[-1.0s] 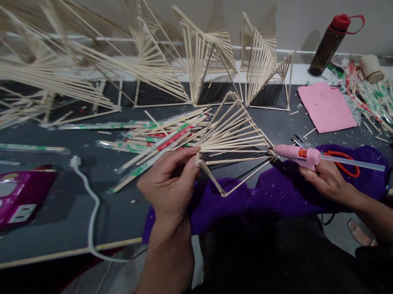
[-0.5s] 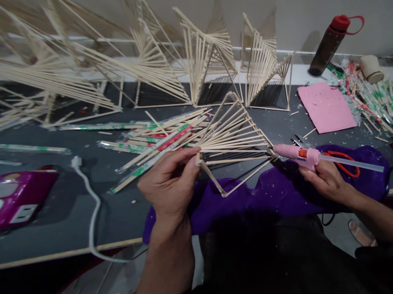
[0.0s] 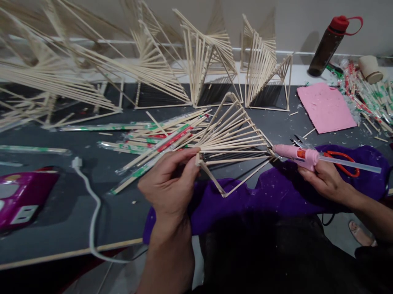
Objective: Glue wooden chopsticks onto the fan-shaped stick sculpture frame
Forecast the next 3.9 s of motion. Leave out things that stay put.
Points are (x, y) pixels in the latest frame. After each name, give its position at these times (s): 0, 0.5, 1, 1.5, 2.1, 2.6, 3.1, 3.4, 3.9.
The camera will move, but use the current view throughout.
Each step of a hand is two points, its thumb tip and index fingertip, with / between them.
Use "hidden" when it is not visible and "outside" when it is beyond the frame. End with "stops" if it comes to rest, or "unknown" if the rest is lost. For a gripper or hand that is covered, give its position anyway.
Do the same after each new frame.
pink hot glue gun: (303, 156) (303, 157) (303, 157) (306, 159) (330, 131) (325, 133) (331, 136) stops
right hand: (301, 170)/(308, 177) (301, 171)/(304, 176) (301, 172)/(303, 176) (303, 173)/(306, 179) (327, 136)/(331, 140) (322, 150)/(324, 144) (249, 171)/(252, 161) (251, 171)/(254, 156) (259, 162)/(258, 153)

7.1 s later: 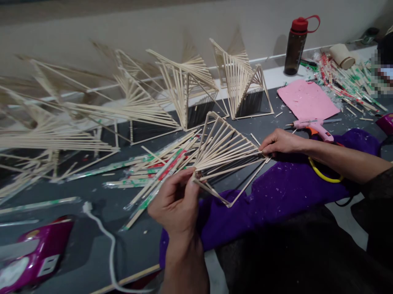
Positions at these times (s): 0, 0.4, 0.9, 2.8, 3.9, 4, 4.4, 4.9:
fan-shaped stick sculpture frame: (226, 157) (224, 157) (225, 158) (226, 166) (229, 161) (230, 161) (231, 154) (232, 153)
right hand: (265, 154)/(262, 157) (264, 154)/(262, 158) (263, 153)/(264, 158) (262, 156)/(265, 164) (265, 156)/(267, 163) (265, 156)/(268, 163) (266, 151)/(267, 159) (267, 151)/(267, 157)

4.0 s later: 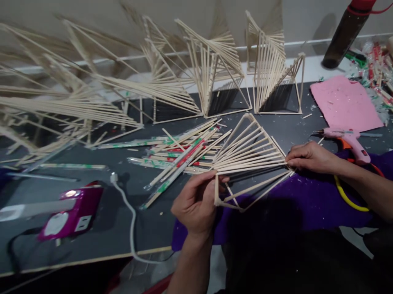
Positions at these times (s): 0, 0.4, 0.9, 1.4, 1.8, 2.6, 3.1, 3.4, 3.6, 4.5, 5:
pink hot glue gun: (347, 138) (347, 138) (347, 138) (347, 138) (347, 138) (347, 138) (347, 138) (347, 138) (347, 138) (356, 133) (314, 132)
fan-shaped stick sculpture frame: (249, 160) (253, 155) (253, 154) (253, 155) (251, 155) (250, 154) (254, 155) (254, 156) (253, 157) (257, 156) (251, 159)
right hand: (287, 164)/(288, 170) (289, 158)/(287, 165) (290, 157)/(288, 163) (290, 158)/(288, 164) (289, 157)/(290, 165) (288, 156)/(289, 164) (289, 158)/(290, 165) (291, 156)/(290, 162) (299, 150)/(294, 152) (359, 143)/(360, 142) (313, 164)/(309, 146)

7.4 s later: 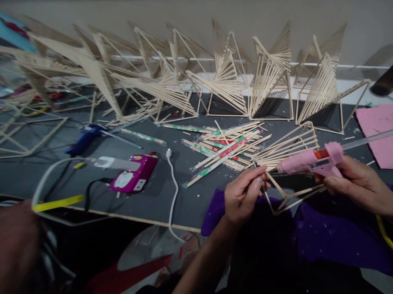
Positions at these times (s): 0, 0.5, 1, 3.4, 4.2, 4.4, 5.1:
pink hot glue gun: (317, 160) (317, 159) (318, 160) (372, 160) (375, 163) stops
right hand: (324, 181)/(319, 177) (323, 179)/(319, 177) (324, 179)/(320, 178) (373, 169)/(372, 168) (322, 172)/(316, 173) (322, 173)/(317, 174) (322, 178)/(317, 178)

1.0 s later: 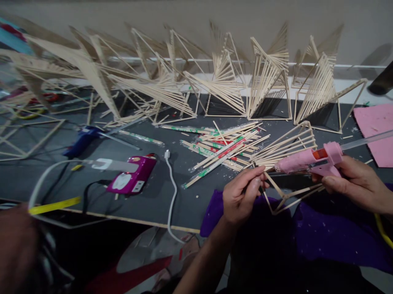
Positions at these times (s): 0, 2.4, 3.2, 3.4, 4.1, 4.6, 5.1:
pink hot glue gun: (316, 159) (369, 159) (372, 162) stops
fan-shaped stick sculpture frame: (289, 158) hidden (294, 166) (293, 165) (293, 167) (291, 169) (298, 157)
right hand: (322, 178)/(318, 178) (371, 168)/(370, 167) (321, 172)/(315, 172) (320, 172)/(316, 174) (320, 177)/(316, 178) (324, 181)/(320, 182) (327, 174)/(324, 177)

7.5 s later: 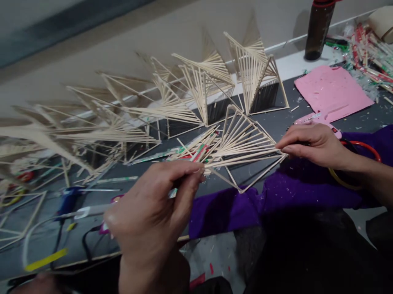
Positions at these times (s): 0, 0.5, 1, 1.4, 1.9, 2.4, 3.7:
bare wooden chopstick: (241, 161) (239, 163) (250, 163) (265, 173) (274, 182) (284, 193) (250, 200)
chopsticks in green-printed wrapper: hidden hidden hidden (186, 167) (190, 170) (192, 166) (161, 198)
left hand: (200, 170)/(202, 169) (193, 160)/(196, 152) (184, 173)/(184, 165) (181, 187)/(184, 181) (166, 198)/(167, 192) (182, 191)/(183, 185) (180, 215)/(181, 207)
right hand: (283, 150)/(277, 153) (280, 147)/(277, 153) (280, 147)/(281, 152) (288, 169)/(292, 171) unknown

